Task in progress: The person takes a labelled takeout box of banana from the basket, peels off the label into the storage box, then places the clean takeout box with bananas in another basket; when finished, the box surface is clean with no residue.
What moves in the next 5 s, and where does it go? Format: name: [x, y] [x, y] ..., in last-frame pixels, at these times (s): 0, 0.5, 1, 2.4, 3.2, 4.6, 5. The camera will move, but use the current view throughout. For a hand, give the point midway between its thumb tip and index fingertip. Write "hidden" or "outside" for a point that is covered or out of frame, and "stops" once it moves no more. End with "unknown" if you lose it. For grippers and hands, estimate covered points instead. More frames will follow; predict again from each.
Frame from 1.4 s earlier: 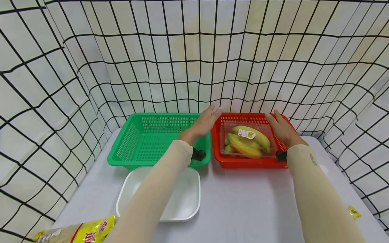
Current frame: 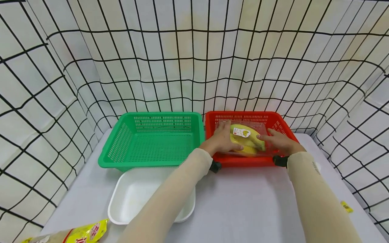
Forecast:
clear plastic box of bananas: [244, 138] [245, 138] [245, 138] [246, 138] [247, 137] [249, 130] [250, 130]
white banana label sticker: [242, 132] [244, 133] [244, 133] [245, 133] [246, 131] [247, 122] [248, 122]
left hand: [228, 133] [224, 135] [223, 135] [224, 135] [225, 133] [224, 125] [224, 126]
right hand: [254, 132] [252, 139] [252, 140] [253, 140] [253, 137] [260, 127] [262, 126]

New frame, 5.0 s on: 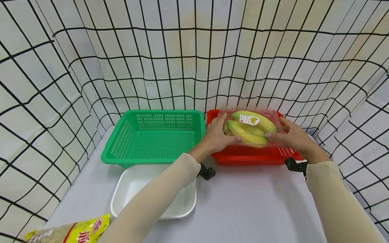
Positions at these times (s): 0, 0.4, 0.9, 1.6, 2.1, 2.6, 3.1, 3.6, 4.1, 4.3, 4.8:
clear plastic box of bananas: [251, 128] [252, 130] [254, 134] [256, 143] [257, 155] [256, 168] [256, 183] [253, 190] [250, 193] stops
white banana label sticker: [249, 120] [251, 122] [252, 126] [254, 135] [255, 148] [255, 160] [254, 174] [251, 181] [249, 184] stops
left hand: [226, 124] [226, 127] [226, 132] [227, 144] [226, 158] [226, 173] [225, 188] [222, 196] stops
right hand: [263, 125] [266, 126] [271, 130] [276, 142] [277, 156] [280, 168] [280, 181] [275, 189] [270, 191] [268, 190] [267, 190]

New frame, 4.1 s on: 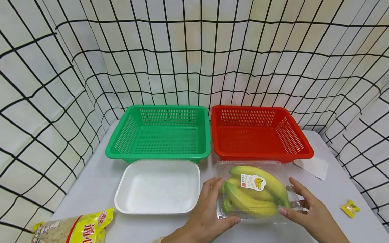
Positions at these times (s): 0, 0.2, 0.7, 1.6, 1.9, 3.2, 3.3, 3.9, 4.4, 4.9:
right hand: [275, 190] [273, 189] [271, 188] [270, 187] [270, 187] [270, 172] [267, 171] [253, 175] [251, 178] [250, 179]

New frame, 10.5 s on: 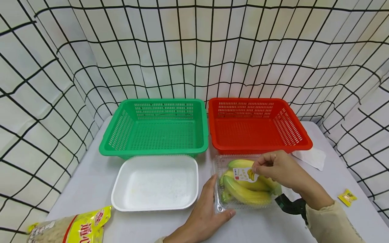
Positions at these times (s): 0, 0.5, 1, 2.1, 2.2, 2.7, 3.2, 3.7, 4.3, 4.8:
white banana label sticker: [245, 174] [237, 174] [225, 173] [199, 175] [198, 175] [188, 178] [181, 185] [177, 188] [174, 190] [175, 192]
left hand: [218, 189] [213, 197] [180, 188] [107, 165] [107, 167] [112, 173] [115, 175] stops
right hand: [245, 170] [237, 169] [225, 169] [200, 171] [199, 171] [188, 173] [181, 181] [177, 184] [175, 186] [174, 187]

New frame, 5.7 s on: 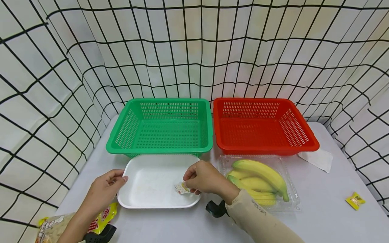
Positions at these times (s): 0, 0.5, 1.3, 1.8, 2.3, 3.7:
left hand: [121, 173] [121, 173] [121, 173] [121, 172] [123, 167] [219, 189]
right hand: [178, 184] [179, 179] [182, 172] [187, 169] [205, 162] [277, 168]

